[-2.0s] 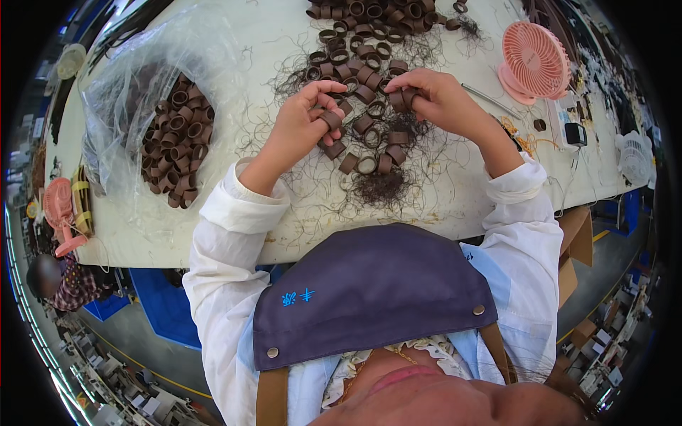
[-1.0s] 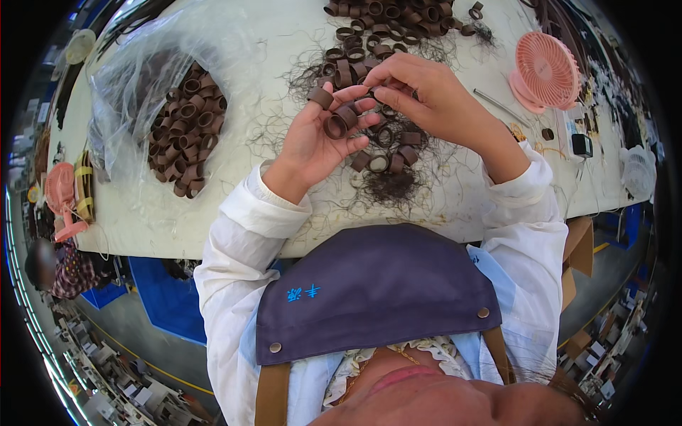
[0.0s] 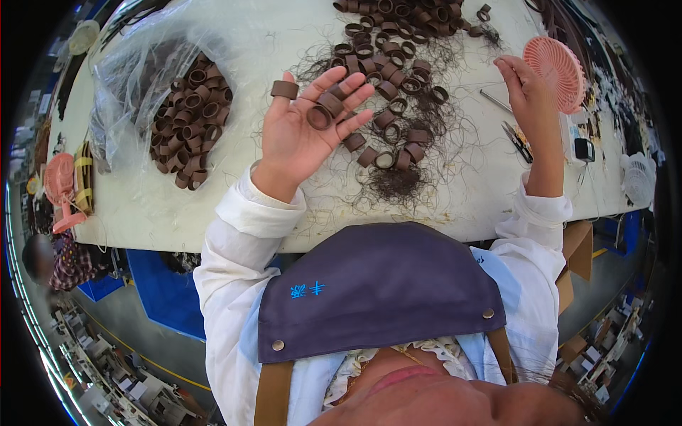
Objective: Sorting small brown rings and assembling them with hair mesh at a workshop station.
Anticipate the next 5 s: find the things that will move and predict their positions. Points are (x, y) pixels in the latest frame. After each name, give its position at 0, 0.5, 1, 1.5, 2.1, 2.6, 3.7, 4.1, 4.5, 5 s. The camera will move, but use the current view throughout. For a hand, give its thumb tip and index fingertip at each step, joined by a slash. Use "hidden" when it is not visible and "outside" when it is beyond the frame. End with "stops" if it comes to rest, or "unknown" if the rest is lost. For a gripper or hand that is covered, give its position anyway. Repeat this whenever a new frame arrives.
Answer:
bunch of brown rings: (324, 108) (304, 121) (335, 153) (345, 163) (358, 168) (356, 172) (346, 151) (364, 163) stops
left hand: (284, 75)/(342, 68) (319, 111)/(323, 105) (353, 149)/(359, 140) (354, 157)/(363, 146) (361, 162)/(377, 150) (350, 163)/(374, 152) (368, 132)/(382, 127) (364, 133)/(388, 128) (373, 140)/(391, 132) (361, 136)/(384, 129)
right hand: (499, 65)/(498, 59) (430, 149)/(434, 140) (427, 144)/(434, 142) (407, 151)/(414, 142) (418, 121)/(413, 109) (423, 167)/(405, 152) (415, 147)/(397, 132) (401, 167)/(400, 158) (393, 163)/(390, 157) (386, 167)/(382, 152)

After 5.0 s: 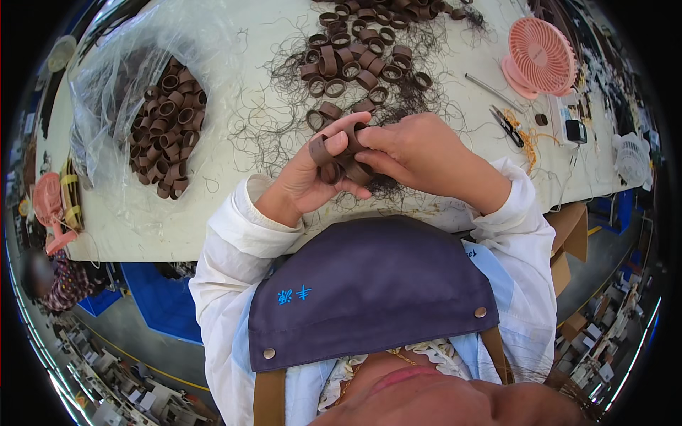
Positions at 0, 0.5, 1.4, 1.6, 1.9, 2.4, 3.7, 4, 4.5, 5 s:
bunch of brown rings: (341, 158) (327, 147) (276, 151) (277, 152) (278, 150) (209, 150) hidden hidden hidden hidden
small bunch of brown rings: hidden hidden (363, 130) (356, 148) (368, 115) (277, 100) hidden hidden hidden hidden
left hand: (339, 131)/(365, 121) (305, 120)/(335, 109) (247, 133)/(267, 110) (249, 134)/(270, 110) (250, 132)/(271, 111) (180, 141)/(199, 115) (147, 117)/(144, 108) (157, 137)/(154, 128) (231, 137)/(232, 124) (330, 140)/(338, 117)
right hand: (368, 161)/(364, 146) (390, 101)/(388, 92) (379, 142)/(369, 129) (377, 157)/(365, 145) (384, 129)/(369, 118) (292, 103)/(269, 103) (195, 120)/(206, 108) (208, 93)/(221, 91) (445, 134)/(440, 122) (358, 138)/(356, 120)

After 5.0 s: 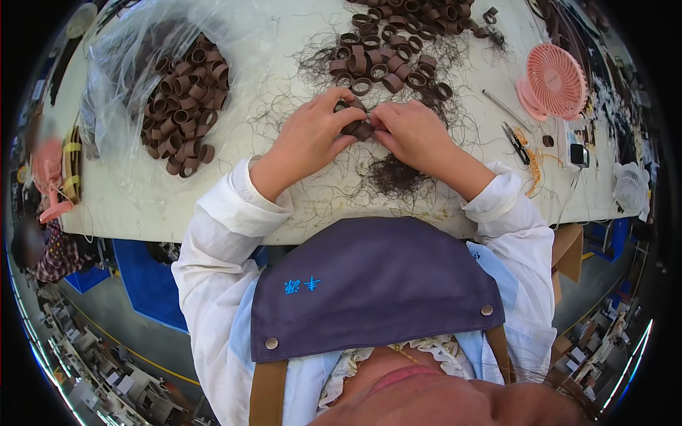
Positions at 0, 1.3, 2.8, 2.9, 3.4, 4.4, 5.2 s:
bunch of brown rings: (350, 119) (306, 111) (305, 100) (323, 107) (346, 151) (340, 128) (335, 125)
left hand: (351, 137)/(362, 115) (315, 106)/(323, 93) (301, 88)/(330, 83) (312, 89)/(347, 83) (359, 142)/(374, 132) (338, 105)/(359, 107) (329, 93)/(350, 86)
right hand: (377, 139)/(378, 121) (377, 111)/(390, 105) (376, 92)/(382, 86) (372, 118)/(379, 111) (384, 155)/(382, 159) (399, 70)/(394, 54) (426, 59)/(426, 55)

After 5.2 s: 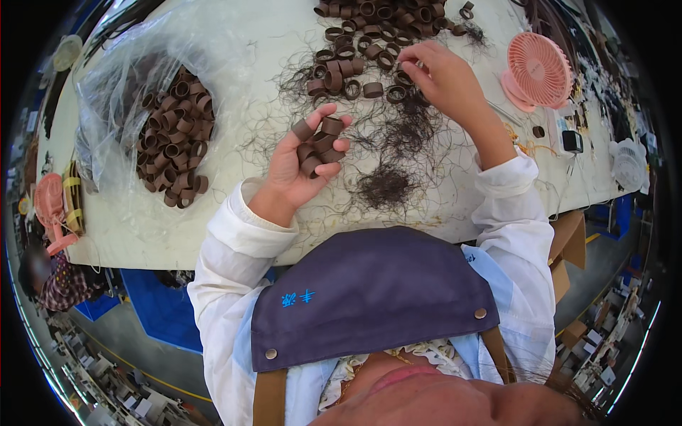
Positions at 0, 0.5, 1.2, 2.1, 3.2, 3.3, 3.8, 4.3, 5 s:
bunch of brown rings: (319, 146) (313, 143) (306, 140) (328, 165) (335, 148) (334, 147) (322, 137) (317, 139) (316, 144)
right hand: (402, 67)/(402, 62) (398, 72)/(404, 71) (364, 97)/(363, 82) (351, 144)/(353, 147) (356, 166)/(363, 157) (355, 168)/(364, 158) (369, 148)/(362, 137) (302, 142)/(294, 130) (456, 39)/(440, 28)

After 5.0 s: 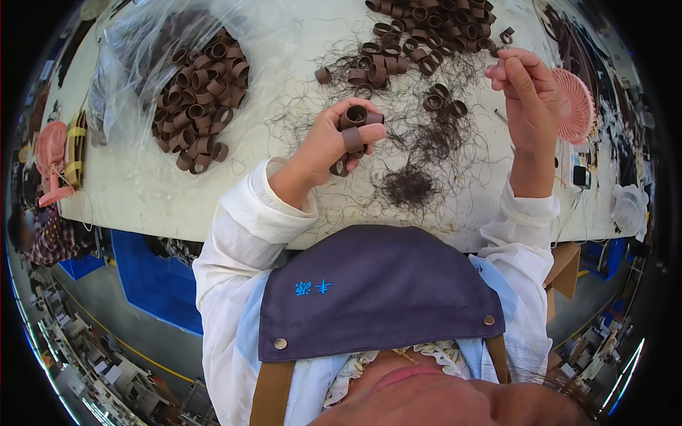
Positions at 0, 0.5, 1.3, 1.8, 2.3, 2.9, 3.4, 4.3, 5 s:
bunch of brown rings: (352, 133) (283, 113) hidden hidden hidden hidden hidden hidden hidden
bunch of brown rings: hidden hidden hidden hidden (373, 76) (414, 61) (382, 80) (399, 125) (389, 139)
left hand: (381, 129)/(377, 115) (284, 79)/(292, 77) (181, 53)/(180, 43) (176, 66)/(171, 48) (177, 70)/(167, 51) (280, 88)/(290, 78) (261, 72)/(271, 55) (374, 94)/(404, 109) (379, 103)/(405, 116)
right hand: (508, 66)/(495, 52) (443, 132)/(438, 119) (383, 87)/(381, 79) (384, 74)/(378, 64) (390, 80)/(378, 71) (404, 76)/(401, 66) (385, 91)/(393, 84) (410, 128)/(398, 132) (412, 131)/(415, 127)

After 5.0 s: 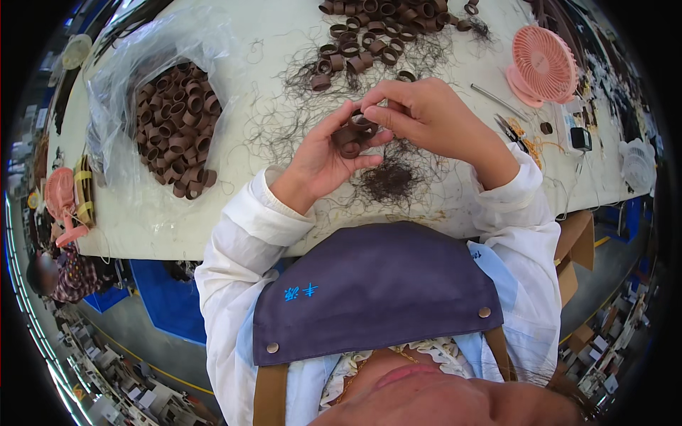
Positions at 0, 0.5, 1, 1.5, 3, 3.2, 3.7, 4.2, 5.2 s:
bunch of brown rings: (354, 133) (336, 115) (337, 118) (337, 120) (339, 131) (340, 134) (342, 128) (342, 140) (415, 98)
left hand: (340, 101)/(370, 107) (315, 92)/(336, 82) (318, 97)/(342, 85) (321, 98)/(350, 77) (305, 90)/(358, 80) (306, 88)/(364, 82) (318, 92)/(363, 83) (316, 90)/(361, 86) (360, 131)/(362, 106)
right hand: (371, 121)/(376, 116) (362, 134)/(363, 115) (360, 121)/(366, 107) (358, 130)/(355, 119) (360, 136)/(351, 118) (358, 137)/(343, 110) (364, 127)/(366, 115) (359, 147)/(350, 138) (422, 106)/(416, 89)

